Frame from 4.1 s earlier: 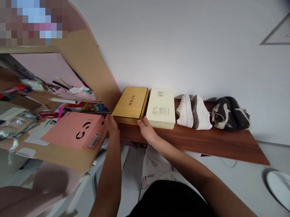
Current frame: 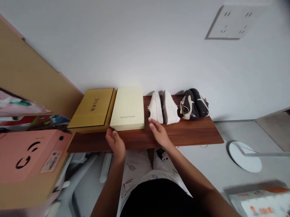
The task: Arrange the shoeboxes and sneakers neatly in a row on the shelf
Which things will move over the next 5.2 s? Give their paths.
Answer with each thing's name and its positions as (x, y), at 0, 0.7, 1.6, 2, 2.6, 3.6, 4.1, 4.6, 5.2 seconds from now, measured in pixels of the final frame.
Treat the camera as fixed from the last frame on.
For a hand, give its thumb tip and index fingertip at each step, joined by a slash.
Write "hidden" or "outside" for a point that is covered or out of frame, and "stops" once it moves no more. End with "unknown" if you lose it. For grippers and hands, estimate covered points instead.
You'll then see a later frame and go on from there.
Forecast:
left hand: (115, 131)/(112, 128) (161, 121)/(152, 114) (158, 121)/(159, 114) (157, 120)/(158, 113) (161, 120)/(161, 112) (192, 119)/(192, 112) (190, 118)/(191, 113) (194, 119)/(195, 112) (174, 150)/(175, 151)
right hand: (152, 124)/(151, 120) (170, 122)/(173, 118) (169, 121)/(168, 116) (168, 120)/(167, 114) (169, 119)/(168, 112) (202, 117)/(204, 110) (198, 118)/(197, 112) (198, 118)/(198, 112) (186, 147)/(184, 143)

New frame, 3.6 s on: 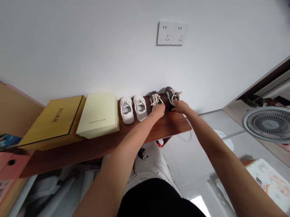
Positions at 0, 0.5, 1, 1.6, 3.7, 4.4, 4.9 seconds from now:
white sneaker: (140, 108) (140, 108) (140, 108) (140, 108) (146, 112) stops
black sneaker with cream stripe: (173, 97) (166, 100) stops
left hand: (163, 115)/(163, 108) (161, 114)/(162, 109) (162, 114)/(163, 107) (147, 146)/(149, 146) (131, 123)/(128, 120) (89, 131)/(79, 127) (87, 128)/(87, 120)
right hand: (172, 111)/(173, 105) (169, 113)/(168, 107) (167, 112)/(166, 106) (158, 140)/(157, 137) (152, 124)/(160, 118) (117, 124)/(116, 122) (109, 121)/(112, 117)

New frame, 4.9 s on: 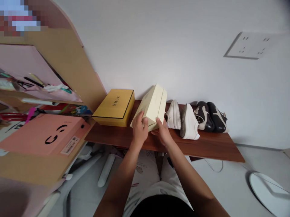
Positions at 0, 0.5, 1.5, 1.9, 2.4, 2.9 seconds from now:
yellow shoebox: (115, 107) (115, 107) (110, 103) (114, 109) (118, 106) (118, 107)
left hand: (144, 119)/(143, 112) (138, 118)/(134, 116) (100, 109)/(89, 106) (122, 130)/(125, 128) (129, 128)/(134, 123) (117, 144)/(118, 149)
right hand: (160, 119)/(158, 115) (160, 124)/(159, 120) (119, 119)/(122, 117) (129, 152)/(128, 150) (138, 151)/(138, 150) (140, 153)/(139, 153)

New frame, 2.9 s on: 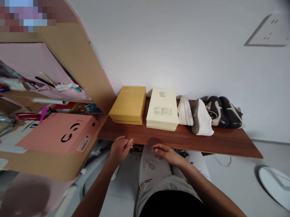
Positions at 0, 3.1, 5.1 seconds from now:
left hand: (130, 141)/(131, 146) (113, 105)/(119, 109) (123, 115)/(121, 111)
right hand: (154, 150)/(152, 150) (128, 105)/(138, 99) (178, 118)/(180, 111)

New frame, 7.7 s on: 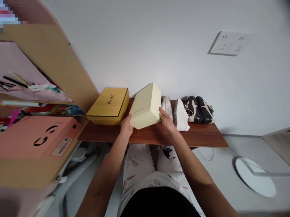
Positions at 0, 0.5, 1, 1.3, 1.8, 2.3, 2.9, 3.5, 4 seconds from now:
white sneaker: (181, 116) (181, 116) (181, 116) (181, 116) (181, 115) (180, 111) (179, 107) (174, 108) (173, 108)
left hand: (132, 114)/(133, 115) (130, 114)/(129, 112) (128, 114)/(127, 112) (149, 121)/(146, 115) (172, 118)/(164, 115) (174, 118)/(169, 110) (169, 120)/(170, 114) (165, 121)/(167, 115) (165, 120)/(166, 114)

